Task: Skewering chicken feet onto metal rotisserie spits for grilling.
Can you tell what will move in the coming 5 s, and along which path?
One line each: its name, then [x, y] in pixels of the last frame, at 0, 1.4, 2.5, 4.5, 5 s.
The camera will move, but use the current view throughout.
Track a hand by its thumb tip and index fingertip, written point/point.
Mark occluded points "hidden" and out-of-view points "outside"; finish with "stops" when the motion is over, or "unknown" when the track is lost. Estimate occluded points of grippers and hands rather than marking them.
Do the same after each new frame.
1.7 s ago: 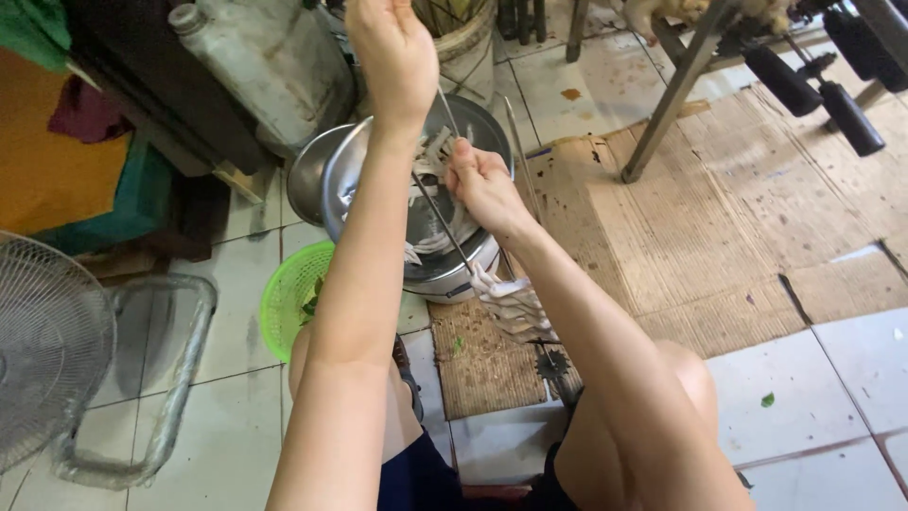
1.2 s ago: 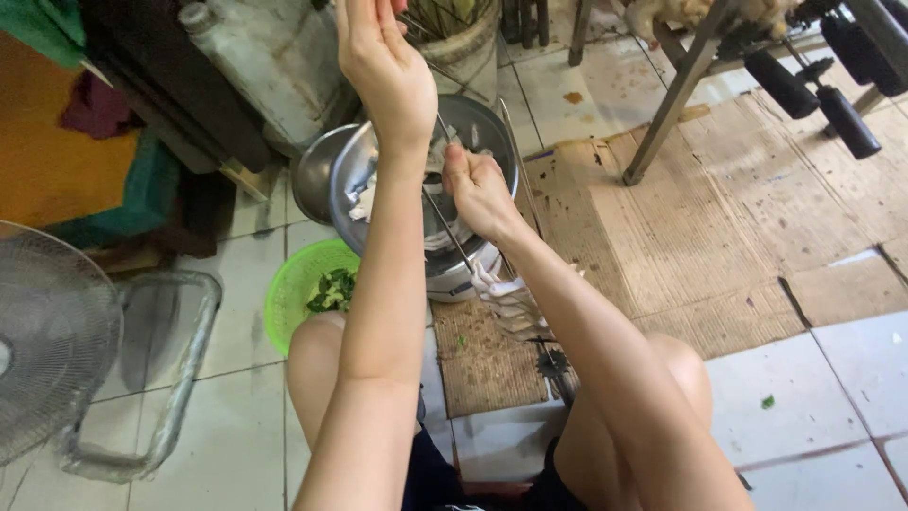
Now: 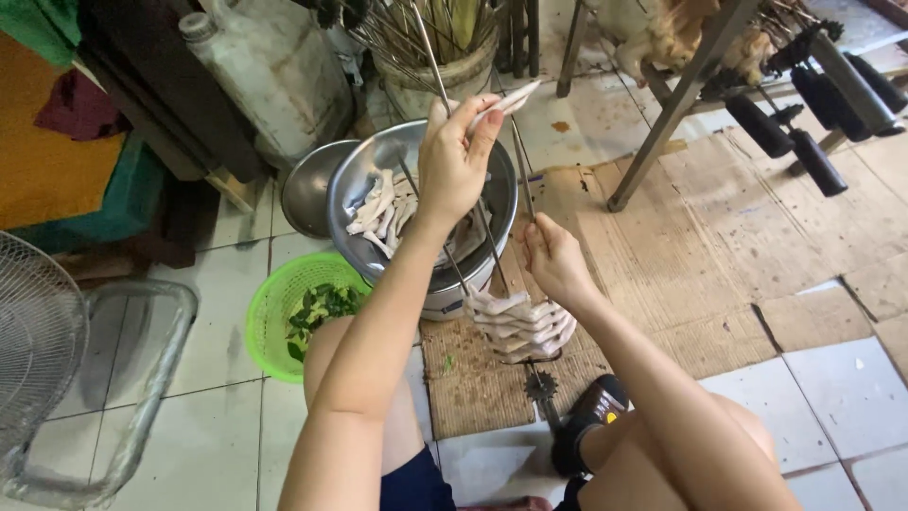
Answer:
three-pronged metal rotisserie spit: [491, 248] [528, 237] [572, 252] [493, 251] [483, 257]
pale raw chicken foot: [504, 104] [574, 260] [588, 292] hidden hidden
left hand: [500, 113]/[493, 98] [574, 262]/[567, 259] [460, 234]/[455, 234] unknown
right hand: [527, 224]/[525, 243] [645, 157]/[634, 177] [575, 167]/[560, 183] [464, 204]/[447, 192] [444, 180]/[433, 191]

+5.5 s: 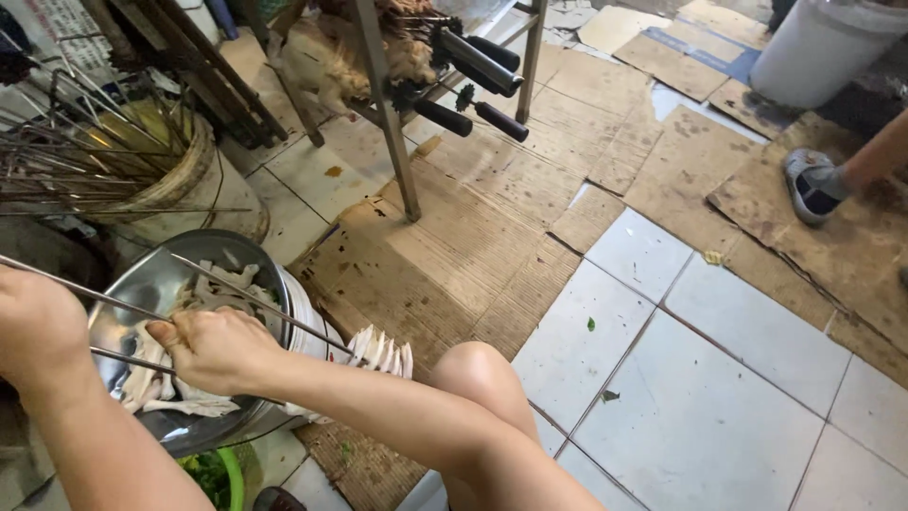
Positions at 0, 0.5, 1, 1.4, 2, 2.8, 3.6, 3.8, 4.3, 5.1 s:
three-pronged metal rotisserie spit: [255, 362] [249, 343] [272, 338] [284, 320] [316, 327] [315, 324] [324, 318] [343, 330] [361, 321] [318, 333]
pale raw chicken foot: hidden [108, 270] [198, 271] [192, 243] [213, 251] [223, 256] [248, 256] [309, 271] [406, 338] [334, 387]
right hand: [151, 323]/[185, 343] [172, 318]/[173, 315] [204, 310]/[206, 302] [227, 382]/[239, 262] [274, 336]/[288, 244] [274, 334]/[295, 250] [316, 332]/[305, 259] [324, 250]/[320, 218] [315, 249]/[300, 264] [275, 283]/[269, 308]

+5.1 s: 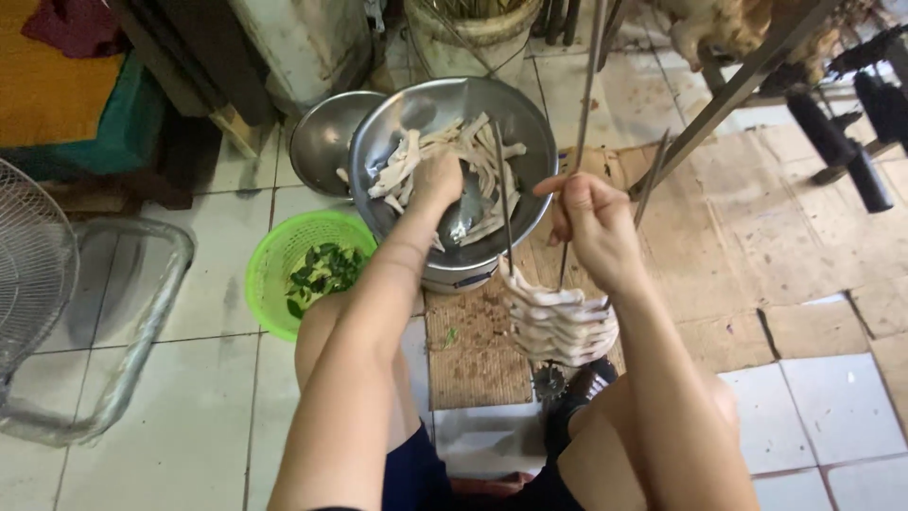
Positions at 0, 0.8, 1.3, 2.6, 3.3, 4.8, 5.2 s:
three-pronged metal rotisserie spit: [567, 241] [508, 221] [512, 226] [547, 235] [550, 231] [580, 234] [636, 239]
pale raw chicken foot: [546, 294] [497, 286] [494, 281] hidden hidden hidden hidden
pale raw chicken foot: hidden outside outside [612, 47] [635, 92] [601, 275] [633, 283]
left hand: [450, 163]/[450, 159] outside outside [593, 83]/[600, 50] [599, 104]/[612, 85] [609, 288]/[606, 268] [497, 134]/[501, 132]
right hand: [575, 175]/[540, 191] [490, 169]/[473, 179] [488, 163]/[475, 175] [566, 207]/[581, 181] [581, 194]/[574, 213] [584, 168]/[560, 148] [663, 166]/[631, 163]

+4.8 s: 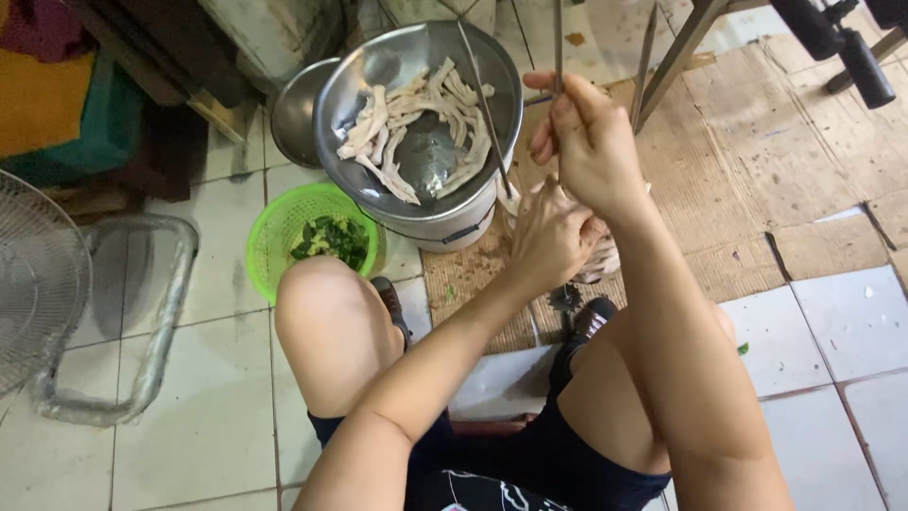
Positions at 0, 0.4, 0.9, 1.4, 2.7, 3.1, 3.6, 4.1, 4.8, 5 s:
three-pronged metal rotisserie spit: [560, 170] [619, 169] [565, 170] [524, 155] [512, 165] [517, 153] [517, 154] [549, 165] [554, 154] [547, 152]
pale raw chicken foot: [593, 216] [619, 215] [576, 224] hidden hidden hidden hidden hidden hidden hidden
pale raw chicken foot: hidden hidden hidden outside outside outside outside [552, 29] [525, 43] [508, 28]
left hand: [601, 228]/[597, 208] [473, 82]/[477, 80] [456, 111]/[447, 102] outside outside outside outside [543, 46]/[563, 20] [478, 71]/[472, 28] [464, 47]/[463, 25]
right hand: [557, 99]/[532, 82] [639, 86]/[607, 88] [561, 121]/[537, 123] [505, 99]/[491, 104] [491, 110]/[476, 120] [497, 103]/[481, 118] [503, 108]/[492, 109] [511, 118]/[541, 68] [506, 136]/[502, 136] [499, 130]/[510, 102]

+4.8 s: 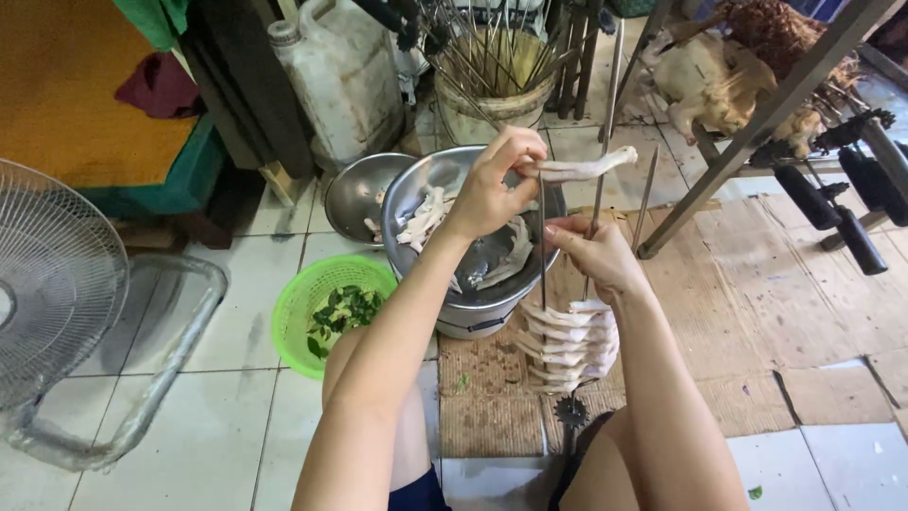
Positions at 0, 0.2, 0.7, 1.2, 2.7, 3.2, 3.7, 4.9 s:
three-pronged metal rotisserie spit: [590, 255] [584, 253] [574, 259] [577, 253] [639, 279] [625, 280] [600, 273] [508, 279]
pale raw chicken foot: [579, 168] [569, 155] [558, 153] [563, 162] [615, 302] [599, 306] [579, 305] hidden
pale raw chicken foot: hidden hidden hidden hidden hidden hidden [511, 180] [525, 36]
left hand: [536, 181]/[538, 150] [530, 163]/[533, 147] [526, 158]/[529, 149] [529, 181]/[530, 167] [557, 203]/[569, 204] [517, 246]/[520, 240] [500, 182]/[501, 187] [484, 44]/[491, 39]
right hand: [547, 234]/[543, 232] [542, 228]/[554, 206] [552, 213]/[569, 200] [528, 229]/[583, 192] [659, 208]/[630, 221] [638, 217]/[612, 232] [601, 214]/[579, 229] [492, 216]/[479, 228]

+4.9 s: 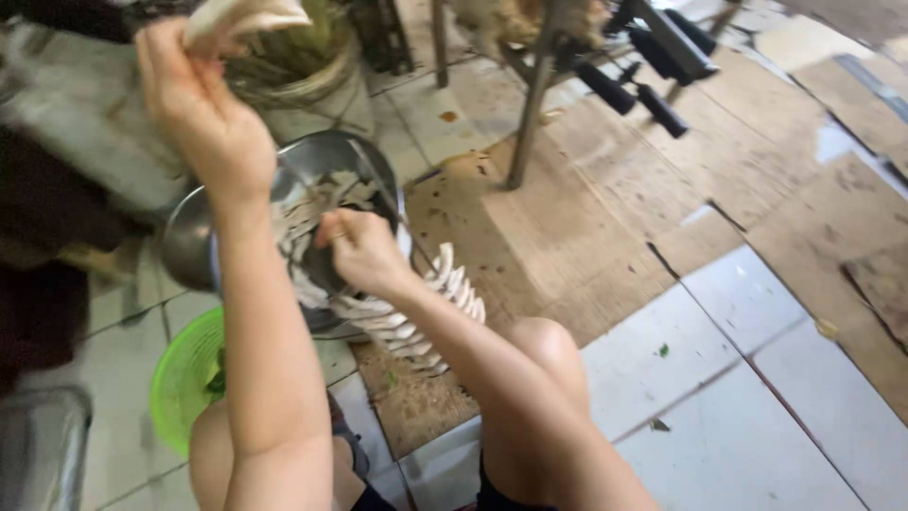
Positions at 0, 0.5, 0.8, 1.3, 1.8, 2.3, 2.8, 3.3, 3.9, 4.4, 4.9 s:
three-pronged metal rotisserie spit: [376, 277] [377, 271] [373, 272] [377, 256] [382, 248] [373, 242] [371, 242] [380, 250] [387, 263] [422, 233] [448, 218]
pale raw chicken foot: [241, 17] [211, 37] [211, 34] [366, 143] [339, 124] [332, 117] [337, 124] [358, 131] [365, 137] [453, 194] [472, 243]
left hand: [194, 41]/[199, 32] [173, 77]/[195, 74] [165, 82]/[186, 75] [357, 139]/[350, 129] [334, 137]/[329, 119] [332, 128]/[317, 111] [323, 116]/[335, 112] [340, 128]/[346, 123] [368, 150]/[366, 142] [446, 196]/[447, 190] [472, 240]/[474, 249]
right hand: [329, 221]/[322, 237] [306, 214]/[322, 241] [301, 214]/[321, 244] [337, 216]/[339, 198] [406, 195]/[415, 169] [412, 212]/[415, 219] [406, 216]/[407, 225] [403, 217]/[406, 230] [408, 215]/[410, 229] [500, 190]/[486, 186] [424, 160]/[407, 150]

